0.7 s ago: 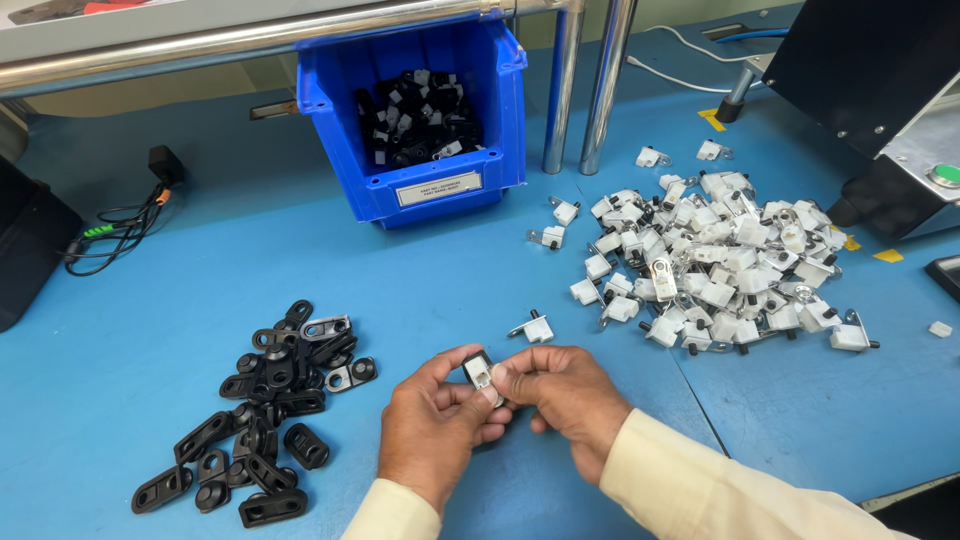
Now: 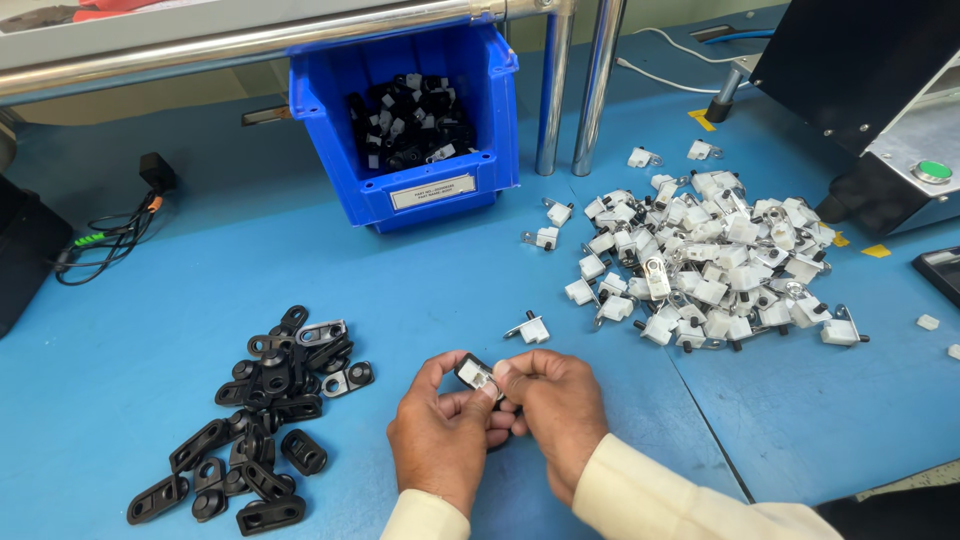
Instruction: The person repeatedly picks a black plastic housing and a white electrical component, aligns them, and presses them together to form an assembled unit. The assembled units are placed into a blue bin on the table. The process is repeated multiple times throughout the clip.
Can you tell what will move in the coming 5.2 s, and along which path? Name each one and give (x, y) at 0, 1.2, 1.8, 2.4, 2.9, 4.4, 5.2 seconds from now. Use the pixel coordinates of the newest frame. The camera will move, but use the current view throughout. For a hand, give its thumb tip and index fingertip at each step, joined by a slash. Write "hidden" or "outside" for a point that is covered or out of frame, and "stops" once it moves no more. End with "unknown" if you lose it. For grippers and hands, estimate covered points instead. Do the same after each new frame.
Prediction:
black housing with white and metal component: (480, 378) (488, 378) (486, 372) (491, 376) (487, 379) (496, 391) (502, 390)
left hand: (490, 380)/(468, 358) (471, 363)/(489, 386) (479, 366)/(491, 382) (491, 378)/(508, 389) (493, 383)/(499, 393) (498, 390)/(499, 405) (502, 391)/(494, 390)
right hand: (503, 364)/(493, 382) (490, 357)/(494, 382) (493, 360)/(492, 381) (498, 362)/(498, 381) (499, 361)/(500, 379) (519, 399)/(493, 367) (514, 396)/(498, 373)

